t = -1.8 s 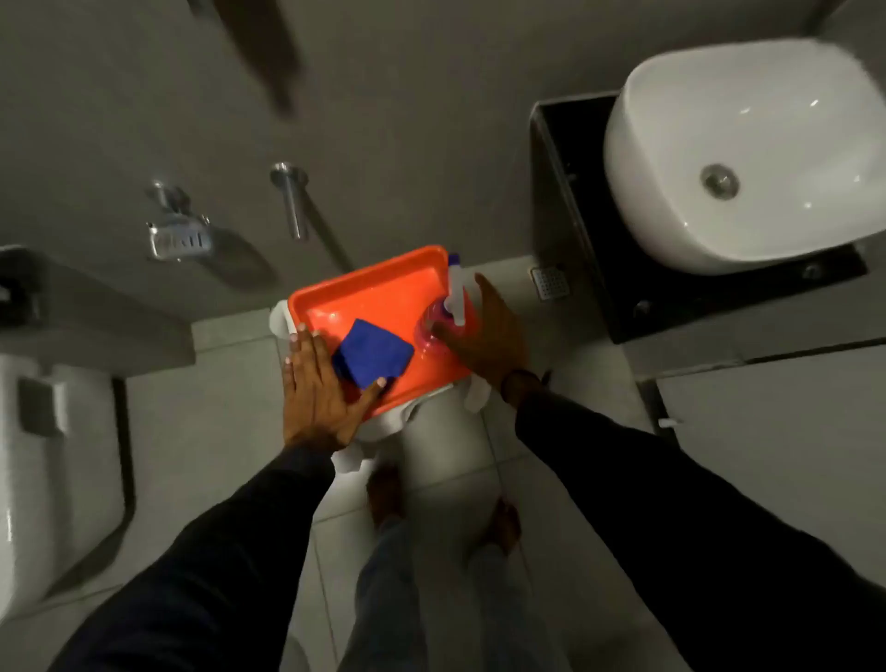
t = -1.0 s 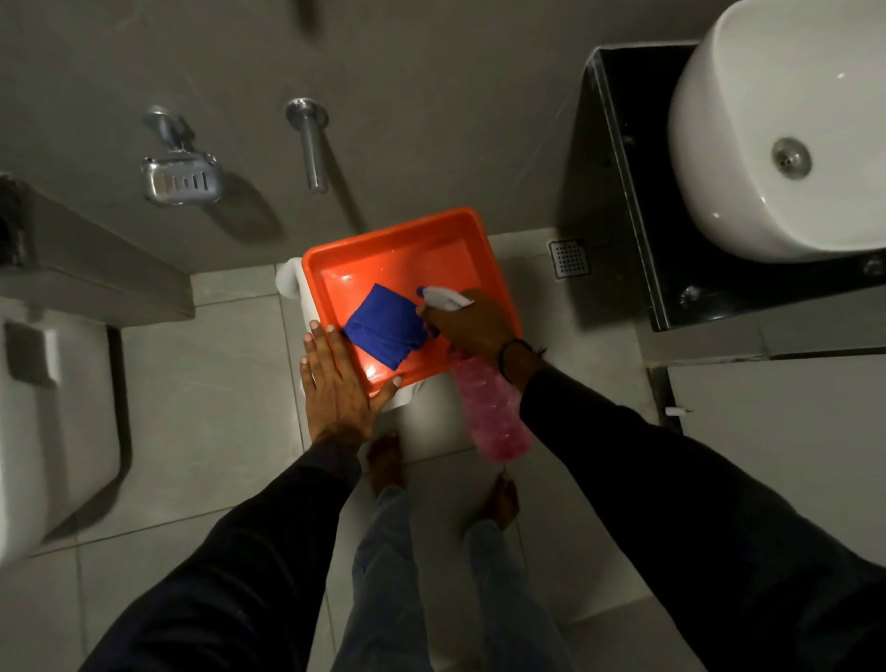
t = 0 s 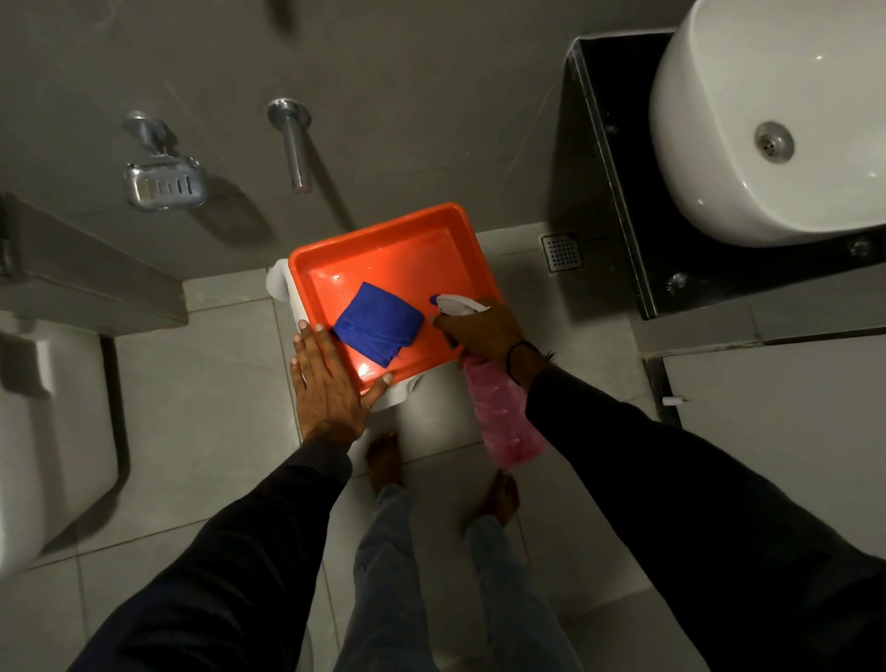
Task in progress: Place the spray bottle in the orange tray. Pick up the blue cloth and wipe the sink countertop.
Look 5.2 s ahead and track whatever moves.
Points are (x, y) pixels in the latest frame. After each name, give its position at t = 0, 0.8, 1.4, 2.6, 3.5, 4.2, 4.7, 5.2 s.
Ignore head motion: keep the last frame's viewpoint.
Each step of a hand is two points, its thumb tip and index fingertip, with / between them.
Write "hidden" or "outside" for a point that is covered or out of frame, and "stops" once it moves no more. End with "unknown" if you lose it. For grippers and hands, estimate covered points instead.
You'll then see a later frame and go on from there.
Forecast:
pink spray bottle: (496, 391) (450, 287) (475, 273) stops
blue cloth: (378, 323) (378, 323) (383, 320) (710, 330) (697, 292) (682, 290) (663, 220) (644, 201)
left hand: (388, 376)/(319, 333) (388, 377)/(319, 332) (363, 315)/(347, 300) (690, 336)/(672, 342) (664, 283)/(664, 280) (678, 333)/(689, 283) (665, 253)/(668, 207) (653, 235)/(647, 189)
right hand: (434, 321)/(442, 320) (448, 261)/(463, 252) (392, 324)/(408, 331) (729, 339)/(732, 325) (861, 151)/(853, 148) (784, 156)/(813, 111) (779, 158)/(806, 122) (776, 163)/(796, 130)

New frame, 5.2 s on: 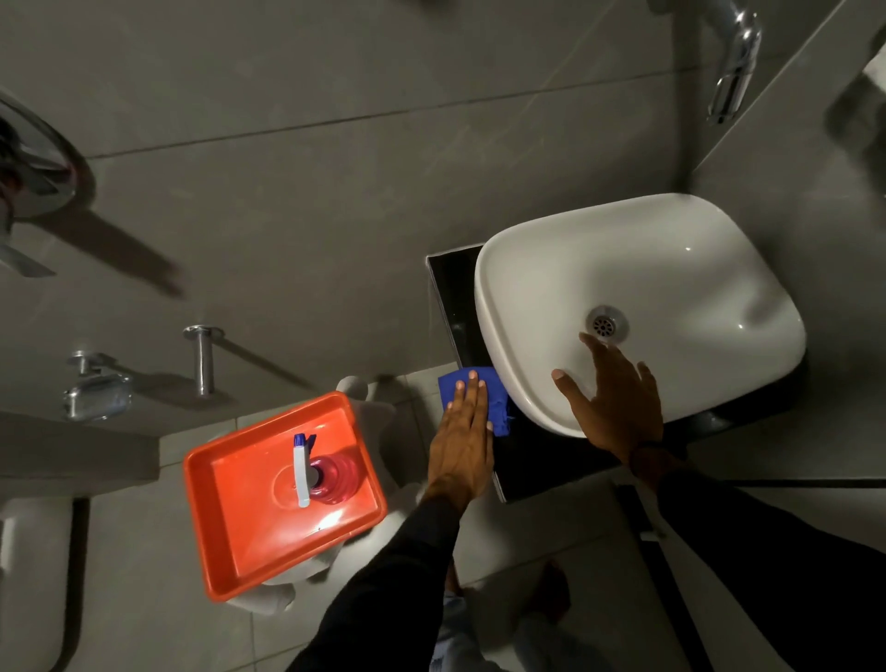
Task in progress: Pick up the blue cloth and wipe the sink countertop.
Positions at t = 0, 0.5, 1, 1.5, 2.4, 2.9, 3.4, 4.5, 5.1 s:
blue cloth: (473, 398) (446, 296) (444, 291) (483, 412) (524, 474) (533, 469) (684, 448) (765, 398) (715, 434)
left hand: (487, 427)/(476, 385) (453, 316)/(449, 278) (454, 314)/(449, 280) (500, 454)/(495, 404) (475, 433)/(480, 382) (540, 403)/(531, 349) (535, 400)/(522, 349) (535, 398)/(529, 346) (549, 404)/(522, 350)
right hand: (560, 373)/(587, 335) (561, 373)/(586, 336) (560, 374)/(584, 336) (563, 368)/(582, 339) (517, 502)/(521, 467) (530, 509)/(525, 464) (678, 481)/(675, 440) (762, 409)/(761, 378) (697, 458)/(699, 417)

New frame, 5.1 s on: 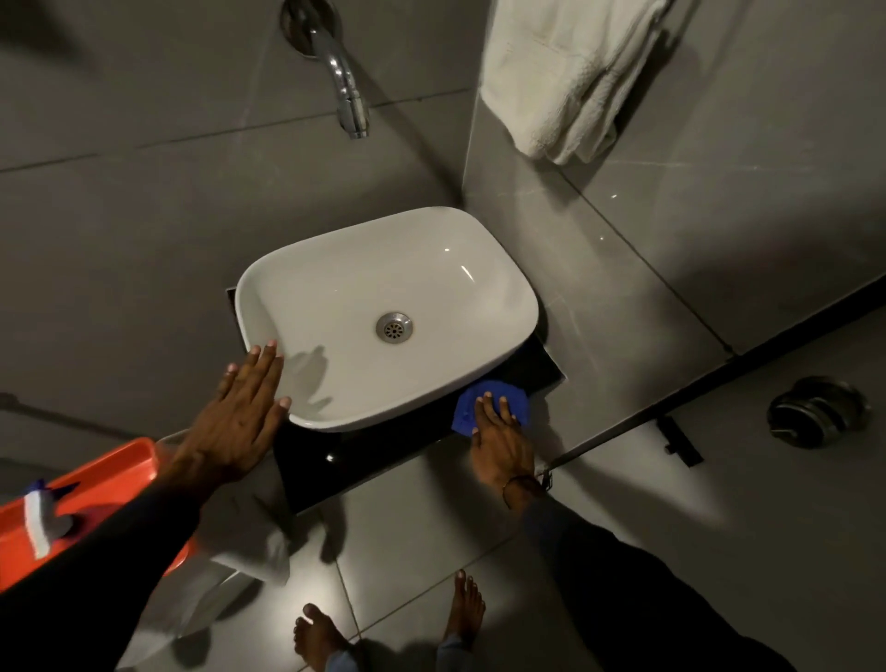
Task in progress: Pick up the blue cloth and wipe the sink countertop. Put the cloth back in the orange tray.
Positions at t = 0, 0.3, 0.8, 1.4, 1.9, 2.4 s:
blue cloth: (490, 409) (387, 452) (300, 491) (241, 545) (9, 656) (27, 575)
left hand: (283, 401)/(272, 357) (254, 448)/(241, 400) (270, 493)/(282, 503) (195, 572)/(202, 567) outside outside/(4, 560)
right hand: (475, 434)/(478, 396) (381, 491)/(373, 443) (321, 481)/(335, 456) (251, 537)/(264, 534) (30, 653)/(50, 647) (29, 600)/(43, 597)

